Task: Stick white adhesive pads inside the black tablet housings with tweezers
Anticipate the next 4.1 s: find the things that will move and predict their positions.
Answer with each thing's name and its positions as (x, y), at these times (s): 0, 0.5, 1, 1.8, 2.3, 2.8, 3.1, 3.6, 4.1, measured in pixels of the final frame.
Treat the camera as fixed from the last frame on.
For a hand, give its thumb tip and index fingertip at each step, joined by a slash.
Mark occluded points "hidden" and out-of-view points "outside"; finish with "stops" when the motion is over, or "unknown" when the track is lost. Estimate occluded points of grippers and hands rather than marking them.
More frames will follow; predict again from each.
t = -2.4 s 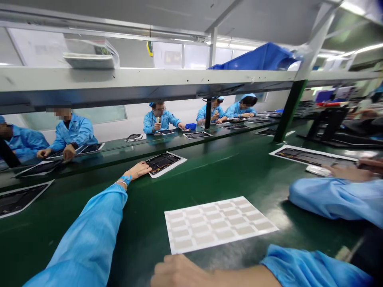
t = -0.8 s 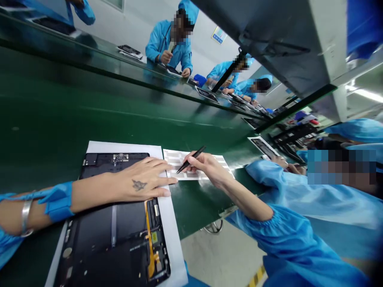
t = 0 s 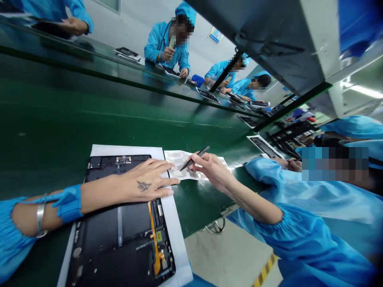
black tweezers: (195, 158) (169, 140) (151, 141) (150, 141) (150, 141) (150, 140) (151, 142) (147, 150) (146, 155)
white adhesive pad: (178, 171) (151, 156) (143, 163) (144, 163) (144, 163) (144, 163) (142, 163) (139, 164) (137, 164)
left hand: (171, 192)/(178, 183) (126, 154)/(129, 156) (119, 160)/(128, 165) (120, 161)/(128, 166) (120, 161)/(128, 166) (117, 161)/(131, 163) (115, 160)/(130, 163) (117, 161)/(129, 164) (118, 162)/(129, 164)
right hand: (192, 154)/(192, 164) (161, 134)/(160, 144) (142, 137)/(147, 149) (141, 137)/(151, 152) (141, 137)/(151, 152) (140, 138)/(149, 150) (140, 139)/(147, 151) (136, 151)/(138, 160) (136, 155)/(135, 160)

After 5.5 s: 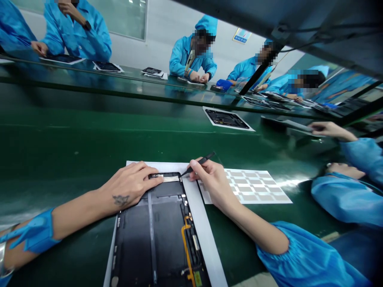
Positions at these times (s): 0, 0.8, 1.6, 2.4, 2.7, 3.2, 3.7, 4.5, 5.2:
black tweezers: (197, 164) (197, 164) (168, 173) (173, 172) (175, 192) (211, 165) (199, 172) stops
left hand: (148, 180)/(163, 179) (146, 179)/(162, 178) (154, 181)/(164, 174) (148, 182)/(155, 180) stops
right hand: (190, 160)/(189, 171) (189, 160)/(188, 173) (175, 170)/(170, 176) (179, 173)/(178, 177) (176, 191)/(163, 184) (208, 158)/(197, 166) (194, 167)/(195, 182) (195, 164)/(193, 178) (196, 165)/(191, 175)

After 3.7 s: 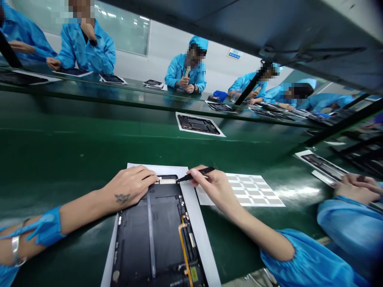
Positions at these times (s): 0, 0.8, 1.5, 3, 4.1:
left hand: (147, 182)/(156, 181) (148, 183)/(157, 182) (148, 184)/(156, 183) (151, 193)/(157, 186) (151, 192)/(157, 187)
right hand: (191, 169)/(192, 183) (191, 166)/(190, 180) (192, 167)/(188, 177) stops

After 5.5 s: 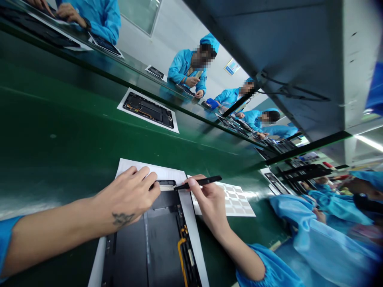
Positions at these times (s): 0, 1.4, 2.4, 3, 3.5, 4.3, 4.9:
black tweezers: (198, 183) (183, 183) (180, 180) (181, 179) (179, 176) (160, 189) (185, 176)
right hand: (190, 179)/(185, 188) (171, 183)/(177, 190) (172, 181)/(178, 187) (173, 182)/(180, 188) (173, 183)/(180, 186) (164, 185)/(163, 192) (173, 184)/(179, 185)

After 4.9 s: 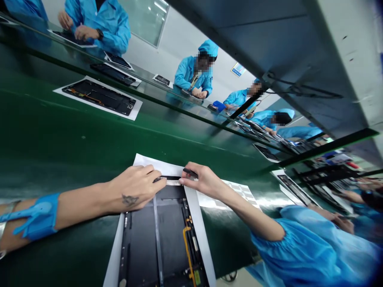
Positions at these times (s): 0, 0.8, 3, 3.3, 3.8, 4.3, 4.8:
black tweezers: (190, 172) (187, 176) (173, 181) (165, 182) (178, 182) (197, 179) (181, 202)
black tablet housing on white sheet: (100, 96) (100, 96) hidden (62, 140) stops
right hand: (180, 179)/(185, 180) (177, 179)/(181, 182) (176, 179)/(171, 184) (169, 179)/(167, 183) (184, 177)/(182, 182) (188, 175)/(184, 180) (181, 185)/(179, 192)

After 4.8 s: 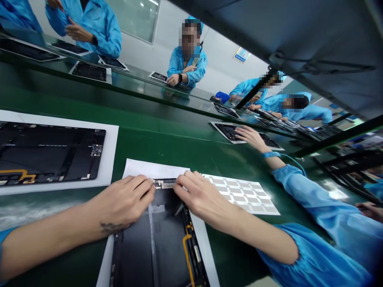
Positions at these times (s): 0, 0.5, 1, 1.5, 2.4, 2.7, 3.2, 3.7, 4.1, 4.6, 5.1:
black tweezers: (180, 208) (178, 205) (196, 178) (192, 181) (185, 182) (196, 174) (167, 190) (181, 180) (191, 202) (194, 192) (222, 179)
left hand: (142, 195)/(154, 190) (145, 194)/(160, 188) (148, 196)/(164, 185) (147, 196)/(163, 186) (144, 197)/(160, 188) (144, 195)/(161, 186) (145, 194)/(153, 188) (145, 195)/(155, 187) (144, 196)/(154, 188) (140, 197)/(157, 186) (140, 194)/(157, 185)
right hand: (179, 188)/(179, 196) (170, 188)/(175, 190) (180, 175)/(188, 187) (178, 179)/(182, 185) (180, 182)/(180, 186) (184, 177)/(186, 179) (167, 182)/(165, 188) (182, 178)/(179, 182) (182, 199)/(170, 192) (183, 182)/(177, 187) (209, 173)/(191, 170)

